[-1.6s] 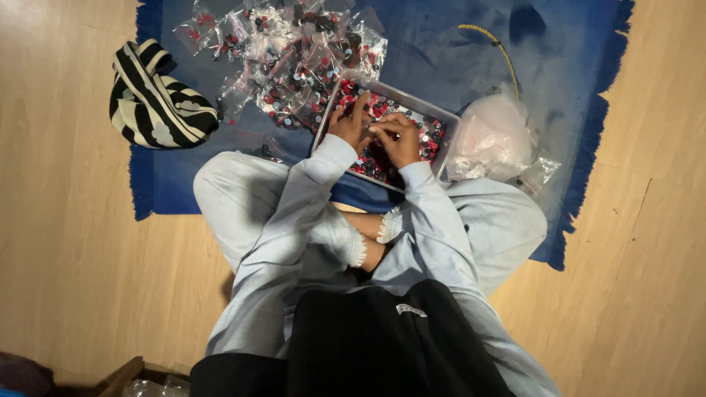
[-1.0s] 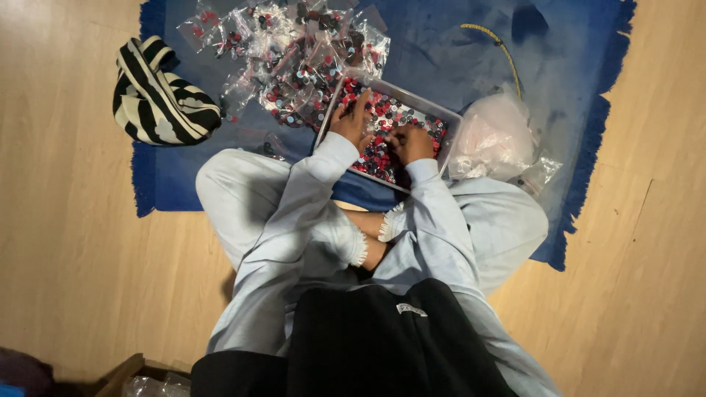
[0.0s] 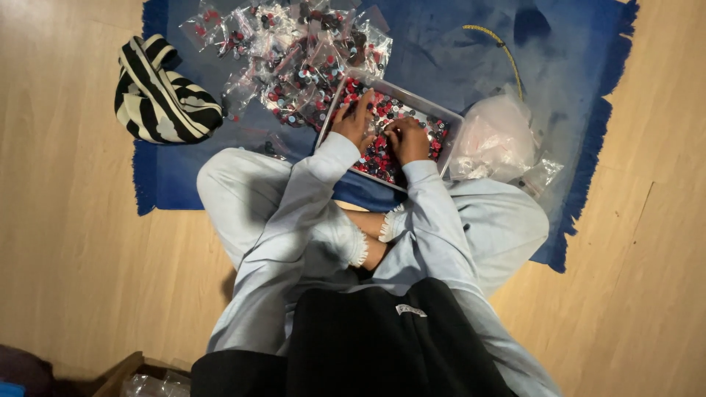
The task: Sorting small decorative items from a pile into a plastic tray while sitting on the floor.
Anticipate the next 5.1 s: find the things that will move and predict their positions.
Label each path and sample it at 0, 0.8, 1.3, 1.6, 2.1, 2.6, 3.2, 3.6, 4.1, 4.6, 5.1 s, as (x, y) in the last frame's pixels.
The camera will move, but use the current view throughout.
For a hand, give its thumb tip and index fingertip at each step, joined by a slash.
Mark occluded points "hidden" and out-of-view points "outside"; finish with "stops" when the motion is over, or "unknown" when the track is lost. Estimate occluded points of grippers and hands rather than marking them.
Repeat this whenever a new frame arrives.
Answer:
left hand: (374, 137)/(369, 92) (373, 138)/(368, 93) (374, 139)/(371, 93) (374, 139)/(372, 93) (374, 140)/(372, 93) (373, 142)/(371, 97) (371, 145)/(370, 99) (373, 142)/(373, 95) (375, 136)/(379, 85) (375, 142)/(384, 94) (375, 133)/(380, 86)
right hand: (388, 132)/(389, 132) (397, 141)/(400, 136) (394, 127)/(393, 125) (392, 123)/(389, 120) (396, 131)/(398, 130) (392, 126)/(391, 121) (391, 140)/(390, 136) (382, 140)/(380, 132) (395, 151)/(398, 138) (400, 131)/(405, 131) (393, 131)/(395, 121)

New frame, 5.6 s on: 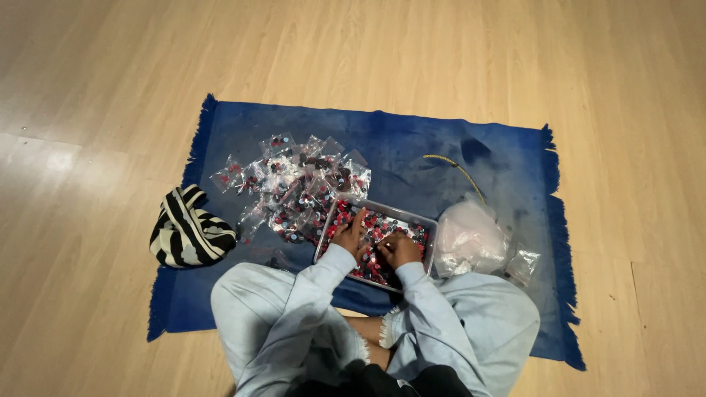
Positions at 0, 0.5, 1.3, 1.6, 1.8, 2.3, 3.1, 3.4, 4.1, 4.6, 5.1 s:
right hand: (381, 249)/(381, 245) (380, 234)/(383, 229) (384, 239)/(387, 235) (391, 240)/(390, 238) (377, 242)/(374, 237) (367, 262)/(366, 247) (370, 238)/(371, 233) (379, 227)/(376, 222) (381, 233)/(381, 230) (387, 239)/(390, 236) (371, 239)/(370, 235)

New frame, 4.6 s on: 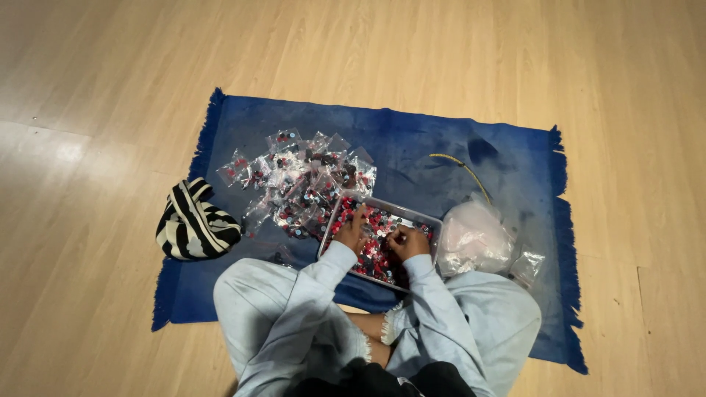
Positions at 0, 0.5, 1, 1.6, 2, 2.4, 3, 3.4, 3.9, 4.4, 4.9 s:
left hand: (368, 241)/(363, 206) (370, 244)/(373, 209) (371, 247)/(371, 209) (372, 239)/(365, 221) (378, 245)/(373, 229) (378, 237)/(370, 226) (370, 225)/(361, 207) (373, 231)/(361, 207) (375, 240)/(370, 210) (368, 228)/(357, 203) (377, 240)/(369, 207)
right hand: (390, 242)/(394, 238) (374, 241)/(373, 236) (372, 242)/(368, 237) (381, 257)/(382, 250) (381, 237)/(383, 230) (386, 230)/(386, 225) (383, 251)/(384, 250) (384, 245)/(385, 242) (382, 235)/(381, 230) (383, 252)/(380, 251) (381, 235)/(380, 229)

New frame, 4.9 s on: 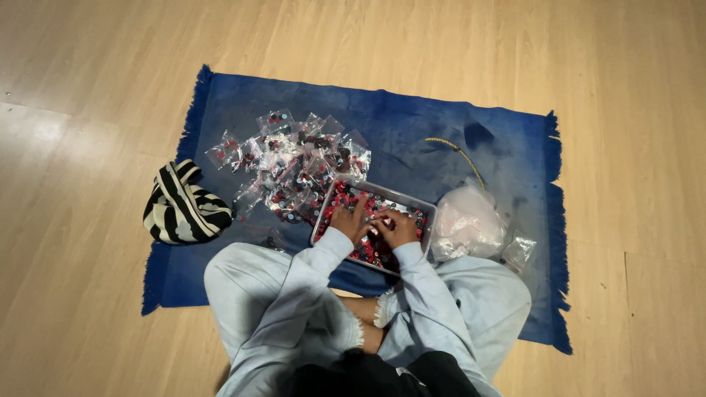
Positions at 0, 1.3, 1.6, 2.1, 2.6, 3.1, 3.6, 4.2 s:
small clear plastic bag: (366, 219) (352, 204) (349, 206) (365, 217) (355, 214) (355, 213) (365, 222) (354, 215)
left hand: (371, 226)/(363, 194) (359, 208)/(343, 178) (358, 208)/(339, 181) (368, 225)/(359, 192) (361, 215)/(346, 187) (361, 215)/(347, 187) (372, 232)/(363, 194) (359, 217)/(345, 188)
right hand: (375, 222)/(375, 216) (357, 247)/(354, 238) (373, 236)/(371, 231) (368, 216)/(368, 211) (373, 244)/(373, 240) (379, 228)/(382, 223) (370, 220)/(369, 217) (379, 243)/(378, 238)

